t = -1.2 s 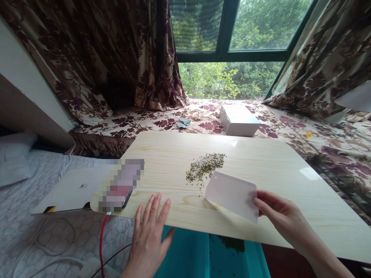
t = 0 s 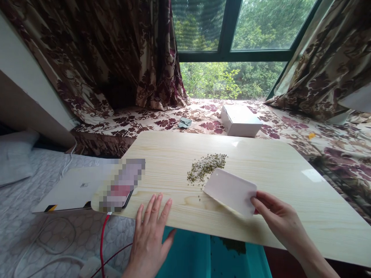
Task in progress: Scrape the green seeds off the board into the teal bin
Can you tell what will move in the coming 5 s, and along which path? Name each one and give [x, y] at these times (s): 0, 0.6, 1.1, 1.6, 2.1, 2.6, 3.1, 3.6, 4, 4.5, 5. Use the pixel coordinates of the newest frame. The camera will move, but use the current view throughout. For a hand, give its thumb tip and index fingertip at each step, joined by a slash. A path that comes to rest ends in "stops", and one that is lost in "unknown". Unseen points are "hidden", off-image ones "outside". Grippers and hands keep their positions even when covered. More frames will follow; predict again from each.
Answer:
translucent white plastic scraper: [230, 192] [231, 191] [232, 187] [228, 187] [228, 189] [231, 191] [225, 190] [177, 182] [171, 186] [174, 186] [181, 194]
left hand: [166, 222]/[171, 199] [165, 222]/[171, 200] [166, 221]/[172, 200] [167, 221]/[172, 199] [166, 222]/[171, 199] [167, 222]/[171, 200] [166, 222]/[171, 199] [162, 221]/[165, 201] [161, 225]/[163, 206] [160, 221]/[159, 203] [160, 222]/[159, 201]
right hand: [250, 197]/[246, 193] [249, 196]/[247, 192] [249, 190]/[246, 188] [245, 190]/[243, 187] [245, 194]/[245, 190] [248, 194]/[247, 191] [243, 193]/[242, 190] [194, 173]/[193, 172] [186, 177]/[185, 174] [188, 177]/[190, 175] [197, 182]/[196, 180]

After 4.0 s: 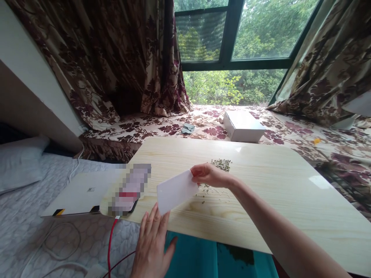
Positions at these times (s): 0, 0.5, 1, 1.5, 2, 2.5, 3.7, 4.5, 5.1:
translucent white plastic scraper: [177, 192] [180, 192] [187, 200] [218, 242] [245, 196] [230, 201] [236, 187] [238, 192] [236, 195]
left hand: [167, 231]/[169, 211] [166, 227]/[165, 208] [166, 227]/[165, 206] [170, 227]/[174, 205] [171, 225]/[176, 204] stops
right hand: [191, 182]/[191, 179] [194, 183]/[195, 180] [202, 187]/[201, 186] [234, 217]/[234, 217] [269, 204]/[263, 198] [249, 205]/[247, 202] [254, 189]/[251, 187] [255, 193]/[252, 189] [254, 194]/[253, 192]

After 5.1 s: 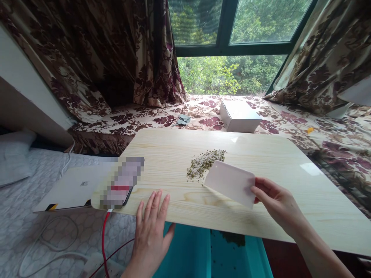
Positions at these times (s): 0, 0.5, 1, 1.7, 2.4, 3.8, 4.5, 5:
translucent white plastic scraper: [230, 184] [233, 178] [227, 181] [224, 180] [226, 181] [216, 174] [215, 174] [214, 177]
right hand: [248, 182]/[247, 180] [250, 180]/[249, 176] [244, 179]/[241, 176] [241, 179]/[237, 177] [242, 179]/[239, 177] [232, 173]/[230, 171] stops

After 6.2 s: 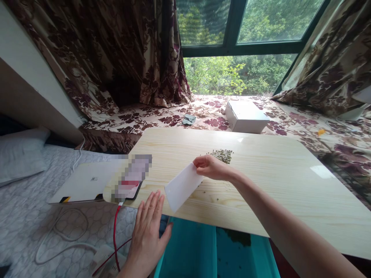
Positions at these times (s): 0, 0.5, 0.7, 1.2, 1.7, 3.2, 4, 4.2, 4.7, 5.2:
translucent white plastic scraper: [184, 186] [198, 200] [210, 211] [246, 244] [263, 208] [239, 219] [228, 215] [235, 213] [244, 185] [234, 192]
left hand: [165, 218]/[164, 195] [168, 218]/[166, 195] [179, 221]/[175, 196] [185, 220]/[184, 195] [182, 220]/[184, 195] [173, 210]/[172, 190] [173, 210]/[176, 200] [172, 212]/[177, 202] stops
right hand: [200, 172]/[195, 173] [216, 182]/[213, 183] [229, 191]/[228, 192] [271, 225]/[264, 228] [294, 211]/[288, 204] [265, 222]/[260, 214] [251, 216]/[244, 213] [259, 212]/[253, 207] [262, 187]/[261, 185] [254, 191]/[251, 189]

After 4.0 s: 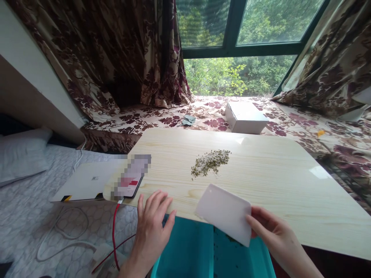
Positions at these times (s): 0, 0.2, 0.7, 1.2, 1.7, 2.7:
translucent white plastic scraper: [224, 214] [231, 212] [241, 184] [230, 191] [222, 220] [230, 196]
right hand: [246, 214]/[240, 212] [253, 210]/[249, 206] [258, 187]/[257, 185] [249, 190]/[247, 188] [243, 214]/[237, 212] [251, 200]/[249, 196]

